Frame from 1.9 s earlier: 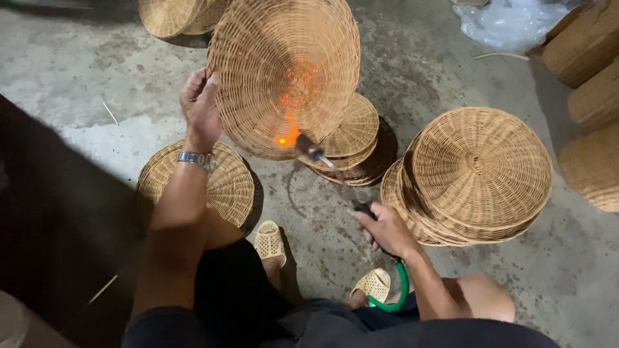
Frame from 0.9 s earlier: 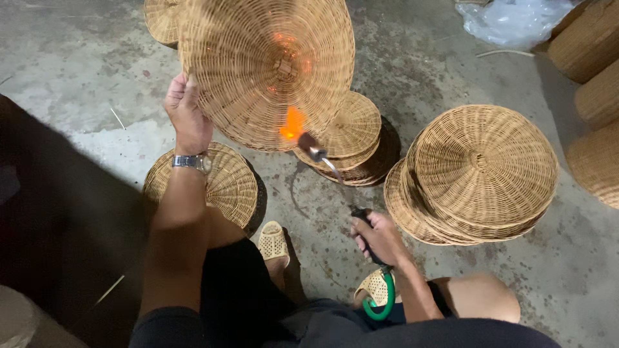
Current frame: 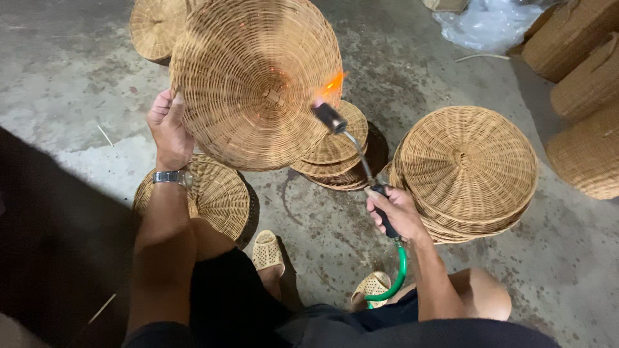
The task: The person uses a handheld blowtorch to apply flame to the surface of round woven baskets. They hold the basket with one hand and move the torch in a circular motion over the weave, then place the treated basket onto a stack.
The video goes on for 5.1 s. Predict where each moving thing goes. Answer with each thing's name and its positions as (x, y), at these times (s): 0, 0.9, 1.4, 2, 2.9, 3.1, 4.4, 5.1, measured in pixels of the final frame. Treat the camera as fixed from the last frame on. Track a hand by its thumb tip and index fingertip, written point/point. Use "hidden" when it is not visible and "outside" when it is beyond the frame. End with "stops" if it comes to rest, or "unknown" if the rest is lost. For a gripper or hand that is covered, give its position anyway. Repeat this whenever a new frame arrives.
blowtorch with green hose: (368, 172) (361, 172) (374, 155) (350, 154) (329, 196) (346, 154) (335, 187) (450, 180)
round woven basket lid: (257, 83) (264, 105) (269, 114) (268, 133) (277, 111) (273, 132) (277, 88) (324, 120)
left hand: (178, 95)/(183, 92) (196, 104)/(198, 95) (205, 107)/(208, 100) (226, 116)/(224, 114) (219, 105)/(225, 104) (227, 114)/(229, 116) (209, 101)/(213, 95) (309, 173)/(310, 156)
right hand: (373, 190)/(373, 205) (366, 189)/(370, 204) (371, 174)/(373, 189) (349, 172)/(353, 184) (333, 210)/(337, 219) (349, 175)/(355, 185) (346, 209)/(352, 218) (442, 202)/(437, 210)

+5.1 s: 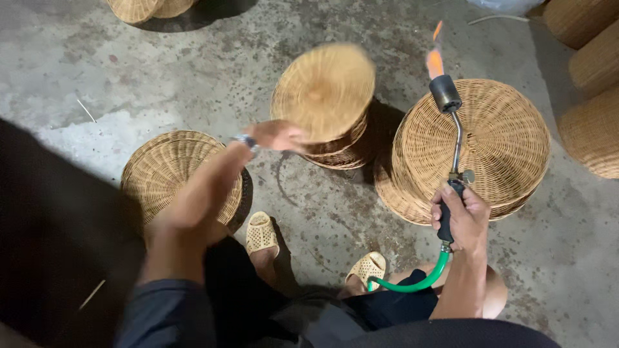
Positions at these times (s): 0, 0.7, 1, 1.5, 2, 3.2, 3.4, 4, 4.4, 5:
blowtorch with green hose: (456, 162) (416, 158) (396, 150) (392, 153) (317, 163) (349, 148) (366, 124) (371, 146) (348, 143) (369, 124)
round woven basket lid: (324, 92) (329, 111) stops
round woven basket lid: (182, 182) (182, 182) (182, 182) (171, 168) (161, 92) (248, 55) (255, 58) (249, 57) (257, 66) (262, 77)
left hand: (305, 151)/(307, 132) (167, 218)/(160, 228) (172, 231)/(168, 238) (161, 218)/(152, 220) (125, 124)/(119, 119) (157, 61)/(164, 59) (173, 66)/(178, 67) (168, 67)/(172, 63) (174, 66)/(178, 61) (183, 73)/(184, 69)
right hand: (445, 186)/(439, 193) (407, 184)/(406, 185) (390, 179)/(390, 173) (385, 183)/(386, 177) (318, 188)/(325, 199) (354, 168)/(354, 179) (356, 150)/(356, 163) (369, 168)/(368, 182) (357, 169)/(358, 181) (370, 148)/(371, 161)

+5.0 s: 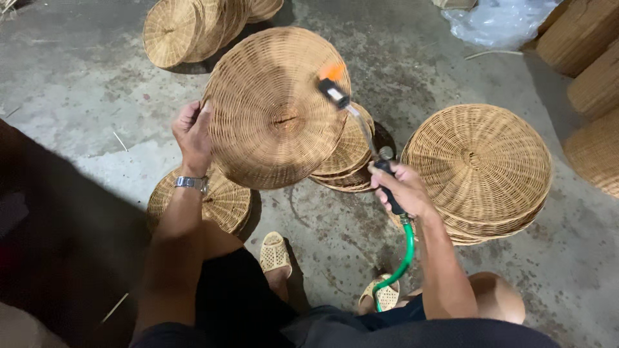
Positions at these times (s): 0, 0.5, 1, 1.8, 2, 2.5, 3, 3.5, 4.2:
blowtorch with green hose: (372, 148) (384, 132) (350, 158) (357, 135) (345, 145) (331, 182) (334, 202) (359, 120) (415, 125)
round woven basket lid: (276, 108) (273, 113) (276, 113) (275, 124) (272, 122) (273, 98) (267, 90) (275, 100) (313, 89)
left hand: (206, 106)/(207, 103) (212, 106)/(213, 102) (216, 104)/(216, 109) (226, 108)/(220, 118) (224, 108)/(224, 110) (206, 105)/(207, 101) (195, 105)/(199, 100) (197, 103)/(202, 100) (211, 114)/(220, 109)
right hand: (374, 170)/(376, 181) (383, 149)/(384, 161) (355, 180)/(362, 191) (357, 162)/(362, 175) (345, 171)/(350, 182) (334, 203)/(339, 210) (342, 224)/(347, 233) (361, 150)/(363, 157) (383, 151)/(395, 152)

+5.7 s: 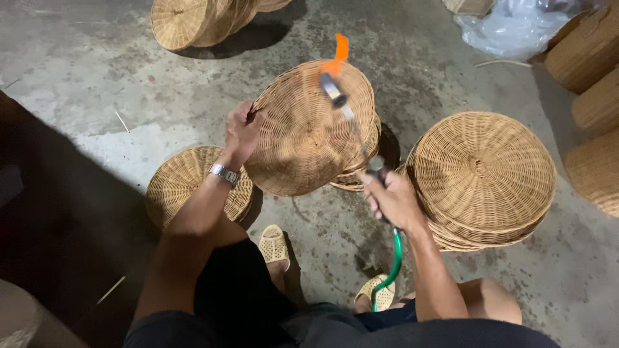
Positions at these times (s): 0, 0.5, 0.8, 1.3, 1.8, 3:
blowtorch with green hose: (364, 152) (365, 152) (368, 148) (392, 150) (390, 138) (398, 121)
round woven basket lid: (308, 129) (281, 122) (294, 116) (290, 102) (285, 104) (277, 96)
left hand: (262, 113)/(261, 108) (248, 116)/(249, 106) (248, 107)/(239, 113) (221, 103)/(225, 105) (226, 105)/(224, 111) (215, 100)/(215, 102)
right hand: (361, 176)/(367, 192) (361, 173)/(372, 191) (363, 171)/(369, 190) (386, 168)/(387, 186) (386, 157)/(387, 175) (393, 140)/(398, 160)

